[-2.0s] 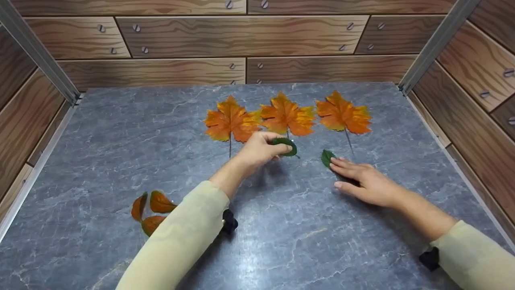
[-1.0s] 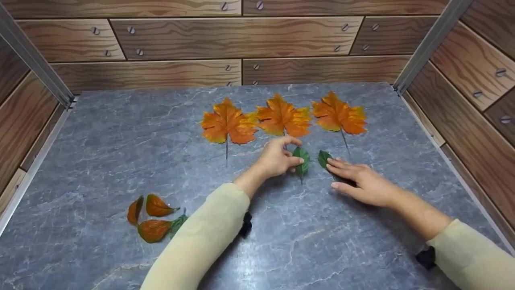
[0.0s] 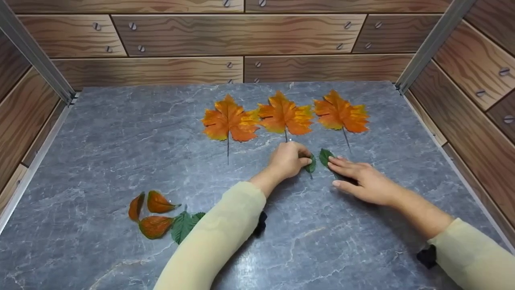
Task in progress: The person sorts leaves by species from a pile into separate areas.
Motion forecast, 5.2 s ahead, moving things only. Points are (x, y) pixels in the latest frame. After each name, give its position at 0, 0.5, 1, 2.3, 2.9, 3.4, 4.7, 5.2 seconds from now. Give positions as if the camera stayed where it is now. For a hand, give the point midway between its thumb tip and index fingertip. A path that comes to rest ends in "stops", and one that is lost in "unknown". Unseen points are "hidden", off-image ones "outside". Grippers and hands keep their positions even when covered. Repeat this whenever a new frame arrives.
small green leaf: (199, 217) (199, 217) (199, 217) (199, 217) (206, 225) (217, 199) (271, 157) (281, 161)
left hand: (317, 162) (305, 153) (248, 182) (212, 223) (210, 221) (217, 198) (277, 156) (287, 156)

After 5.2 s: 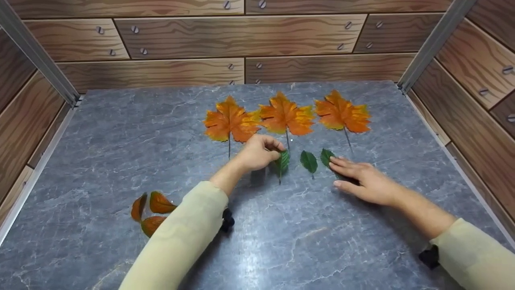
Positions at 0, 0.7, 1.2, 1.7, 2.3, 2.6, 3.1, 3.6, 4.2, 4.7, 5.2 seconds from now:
left hand: (288, 157) (290, 162) (291, 162) (287, 155) (245, 170) (218, 190) (205, 212) (202, 216) stops

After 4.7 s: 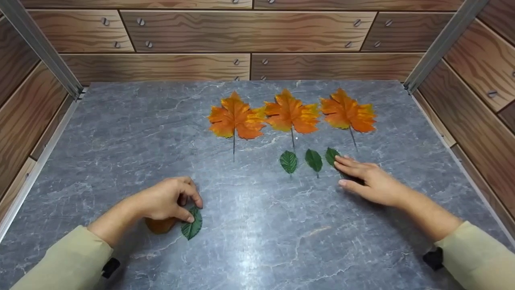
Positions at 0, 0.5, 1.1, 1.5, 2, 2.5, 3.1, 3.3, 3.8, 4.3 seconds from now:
small green leaf: (192, 223) (193, 222) (199, 219) (209, 206) (220, 189) (243, 169) (260, 160) (263, 161) stops
left hand: (207, 217) (206, 216) (206, 214) (216, 203) (227, 190) (250, 177) (268, 165) (270, 163) (273, 163) (274, 164)

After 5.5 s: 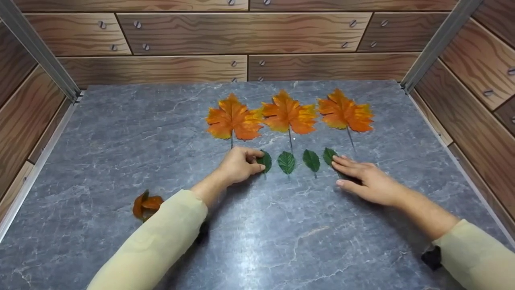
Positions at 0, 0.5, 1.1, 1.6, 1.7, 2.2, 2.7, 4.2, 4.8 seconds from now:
orange-brown oval leaf: (161, 224) (161, 224) (161, 224) (161, 224) (161, 224) (161, 224) (161, 226) (171, 189) (163, 164)
left hand: (271, 164) (267, 163) (236, 151) (197, 186) (190, 195) (175, 217) (173, 224) (185, 189) (176, 163)

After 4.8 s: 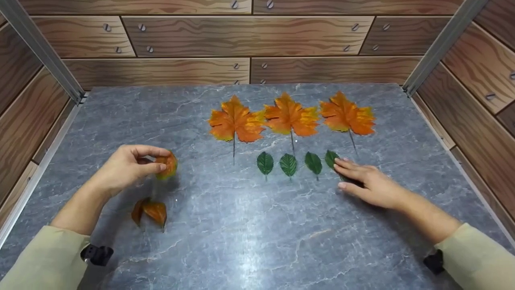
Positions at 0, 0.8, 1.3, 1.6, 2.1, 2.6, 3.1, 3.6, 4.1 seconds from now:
orange-brown oval leaf: (166, 165) (151, 164) (150, 165) (150, 165) (151, 165) (151, 165) (151, 167) (152, 167) (156, 165)
left hand: (179, 164) (167, 162) (165, 163) (165, 163) (160, 162) (159, 179) (160, 180) (160, 179) (164, 177)

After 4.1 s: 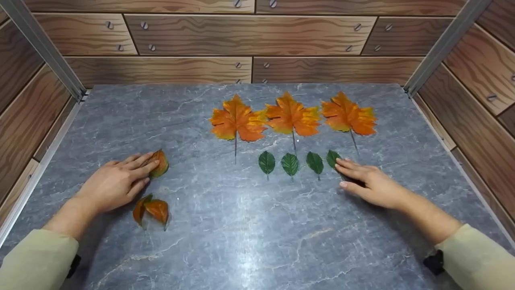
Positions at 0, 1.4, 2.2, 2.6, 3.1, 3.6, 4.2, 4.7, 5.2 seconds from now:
orange-brown oval leaf: (157, 210) (157, 210) (157, 210) (156, 209) (164, 209) (189, 199) (193, 187) (191, 183) (184, 168)
right hand: (343, 177) (324, 170) (181, 231) (168, 238) (185, 218) (208, 199) (210, 180) (207, 176) (196, 167)

